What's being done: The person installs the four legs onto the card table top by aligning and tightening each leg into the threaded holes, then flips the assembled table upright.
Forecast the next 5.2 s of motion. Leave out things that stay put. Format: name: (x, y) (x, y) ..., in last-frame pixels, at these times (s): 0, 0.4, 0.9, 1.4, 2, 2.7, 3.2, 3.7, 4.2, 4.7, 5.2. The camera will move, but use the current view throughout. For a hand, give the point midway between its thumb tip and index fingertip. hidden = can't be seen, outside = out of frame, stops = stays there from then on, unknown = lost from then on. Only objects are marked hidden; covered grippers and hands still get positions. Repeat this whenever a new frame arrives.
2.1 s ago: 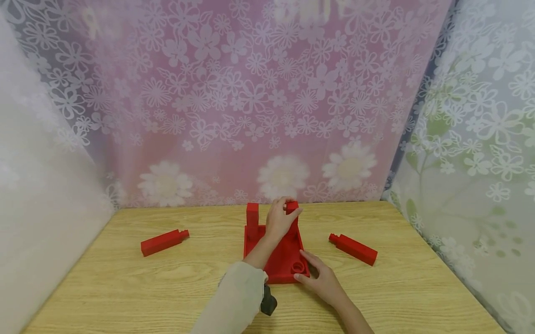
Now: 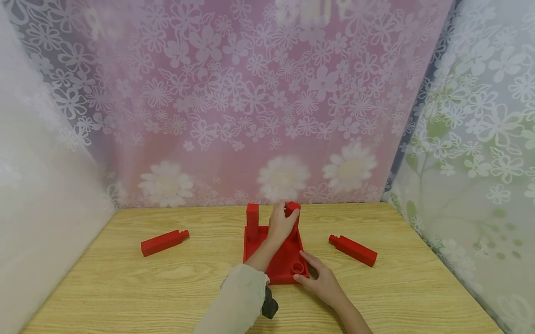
left hand: (301, 204) (301, 202) (301, 207) (301, 206) (301, 201) (302, 204) (301, 204) (299, 204) (275, 201) (227, 209) (178, 224)

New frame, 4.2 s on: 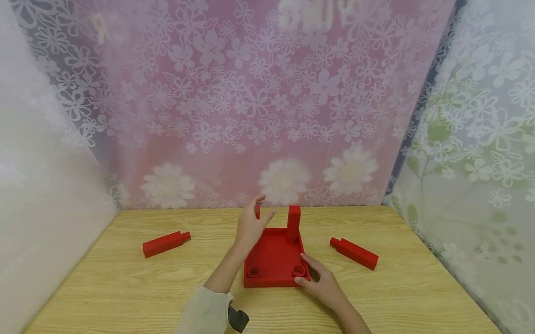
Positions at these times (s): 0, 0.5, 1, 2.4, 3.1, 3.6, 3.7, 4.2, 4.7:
red table leg: (166, 244) (166, 244) (166, 244) (166, 243) (172, 246) (180, 247) (182, 247) (188, 244) (198, 240)
left hand: (277, 203) (229, 210) (180, 225) (168, 245) (173, 248) (181, 248) (182, 248) (189, 245) (198, 241)

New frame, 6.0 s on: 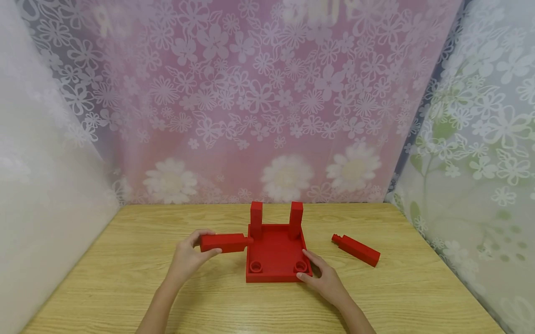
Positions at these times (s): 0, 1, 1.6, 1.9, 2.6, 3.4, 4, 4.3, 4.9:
red table leg: (226, 243) (234, 251) (239, 252) (240, 251) (252, 250) (259, 248) stops
left hand: (224, 241) (234, 242) (240, 243) (245, 242) (262, 237) (271, 234) (267, 234) stops

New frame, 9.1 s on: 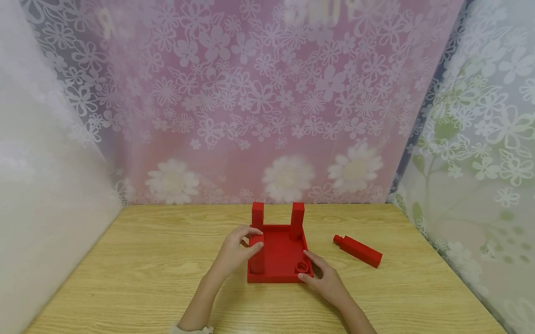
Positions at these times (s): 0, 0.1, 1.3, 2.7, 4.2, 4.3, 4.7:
left hand: (269, 239) (269, 238) (263, 238) (266, 240) (259, 258) stops
right hand: (306, 261) (306, 261) (306, 260) (306, 261) (311, 258) (315, 256) (350, 244)

